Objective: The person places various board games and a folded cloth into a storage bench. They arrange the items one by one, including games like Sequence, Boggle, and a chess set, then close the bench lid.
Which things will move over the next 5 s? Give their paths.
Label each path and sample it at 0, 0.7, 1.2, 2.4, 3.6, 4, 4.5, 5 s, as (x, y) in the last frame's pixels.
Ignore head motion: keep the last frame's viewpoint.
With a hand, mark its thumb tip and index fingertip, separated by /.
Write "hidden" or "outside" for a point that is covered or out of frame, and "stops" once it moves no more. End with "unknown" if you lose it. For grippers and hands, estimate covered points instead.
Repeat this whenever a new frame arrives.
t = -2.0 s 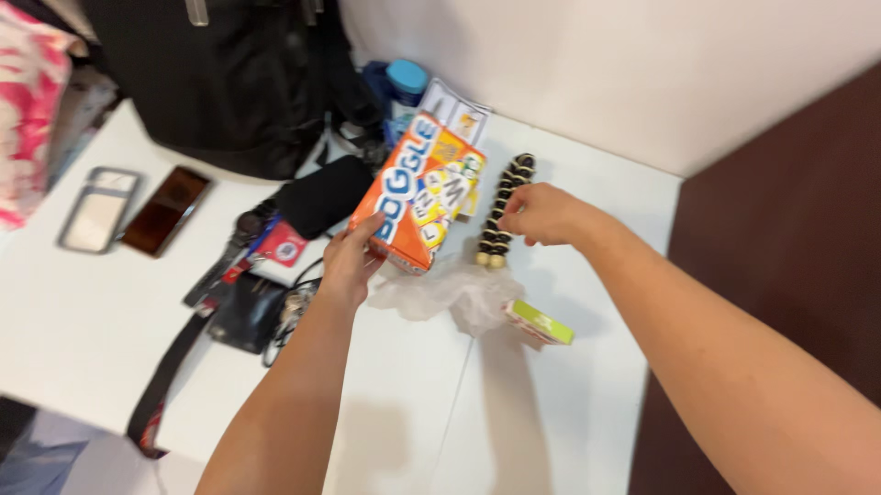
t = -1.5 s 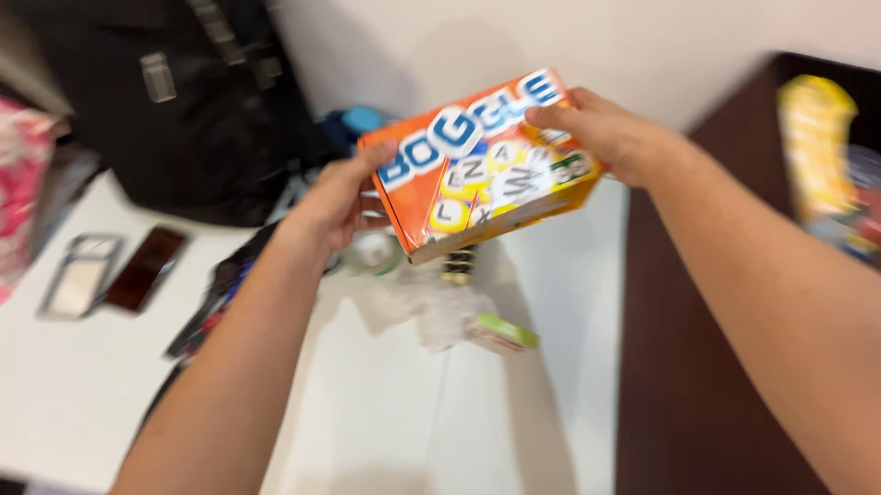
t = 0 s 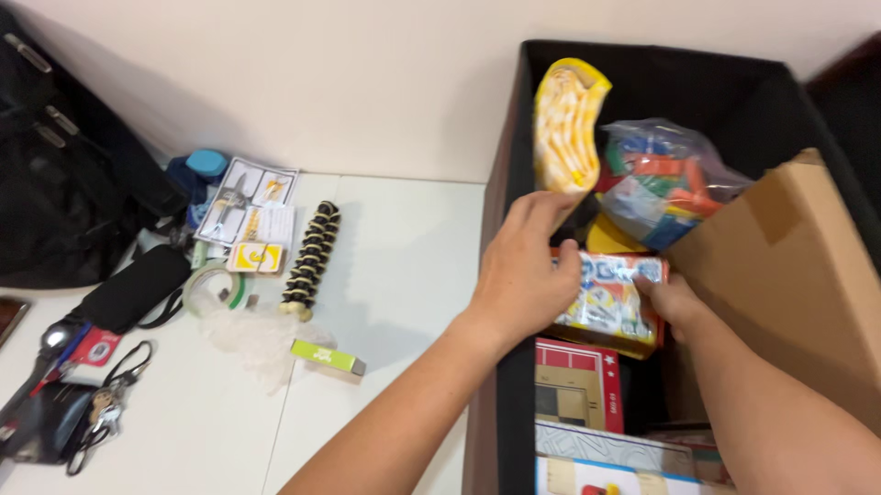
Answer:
black and cream ribbed bundle: (311, 258) (307, 246) (309, 243) (657, 357) (653, 374) stops
small green and white card box: (328, 360) (328, 360) (328, 360) (328, 360) (644, 262) (635, 291) (568, 295) hidden
left hand: (570, 245)/(575, 196) (302, 291)/(276, 278) (299, 267)/(292, 274) (292, 331)/(304, 301) (628, 238)/(626, 207) (633, 247)/(633, 224) (344, 234)/(352, 225) (285, 255)/(291, 235)
right hand: (641, 279)/(640, 286) (673, 153)/(670, 149) (405, 213)/(411, 203) (631, 340)/(671, 356) (663, 263)/(658, 224) (662, 293)/(653, 284) (575, 306)/(574, 306) (601, 274)/(609, 269)

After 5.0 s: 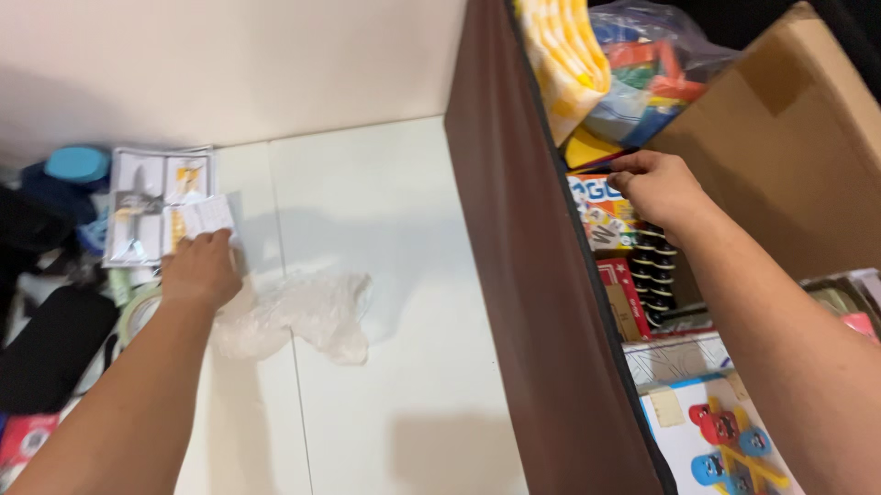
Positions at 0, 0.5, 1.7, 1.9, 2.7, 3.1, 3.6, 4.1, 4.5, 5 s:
small green and white card box: hidden hidden hidden hidden (705, 226) (705, 226) (656, 241) (629, 231) stops
Uno card deck: (211, 282) (233, 288) outside outside (690, 210) (642, 216) (683, 215) stops
brown padded bench lid: outside outside outside outside outside outside outside outside outside (863, 226)
left hand: (230, 256)/(227, 230) (247, 303)/(210, 283) outside outside (799, 189)/(727, 143) (797, 243)/(750, 198) (804, 243)/(747, 211) outside outside outside
right hand: (614, 181)/(616, 174) (669, 213)/(665, 200) outside outside (698, 247)/(680, 160) (657, 243)/(627, 174) (746, 173)/(755, 168) outside outside outside

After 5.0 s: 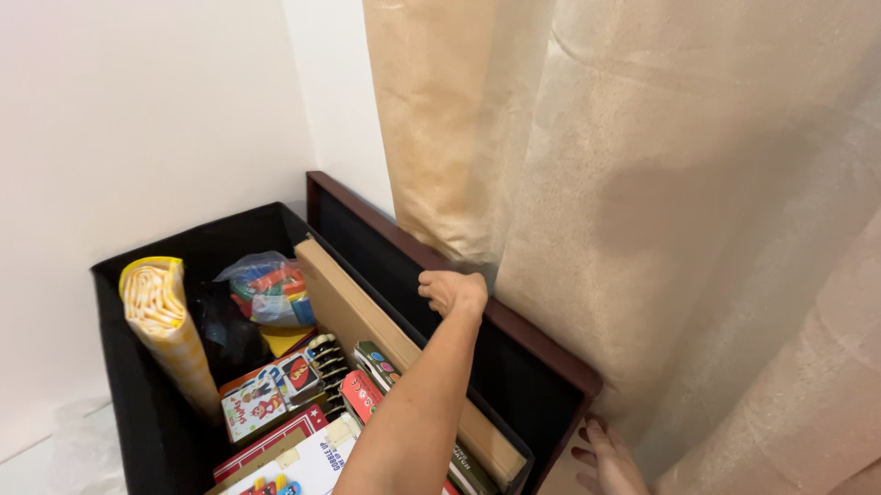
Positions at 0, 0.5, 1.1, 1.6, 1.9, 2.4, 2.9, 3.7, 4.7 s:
brown padded bench lid: (461, 316) (458, 319) (353, 394) (344, 393) (347, 396) (341, 389) (330, 389) (285, 478) (285, 478)
left hand: (475, 282)/(430, 279) (422, 237)/(375, 255) (172, 388)/(191, 396) (190, 480)/(219, 492) (206, 488)/(240, 485) (197, 494)/(219, 492) (195, 493)/(176, 486) (123, 463)/(137, 413) outside/(188, 469)
right hand: (596, 416)/(596, 422) (585, 398)/(573, 410) (539, 386)/(542, 397) (525, 386)/(545, 375) (521, 398)/(541, 385) (510, 388)/(527, 383) (493, 378)/(507, 374) (514, 317)/(481, 319) (576, 421)/(516, 416)

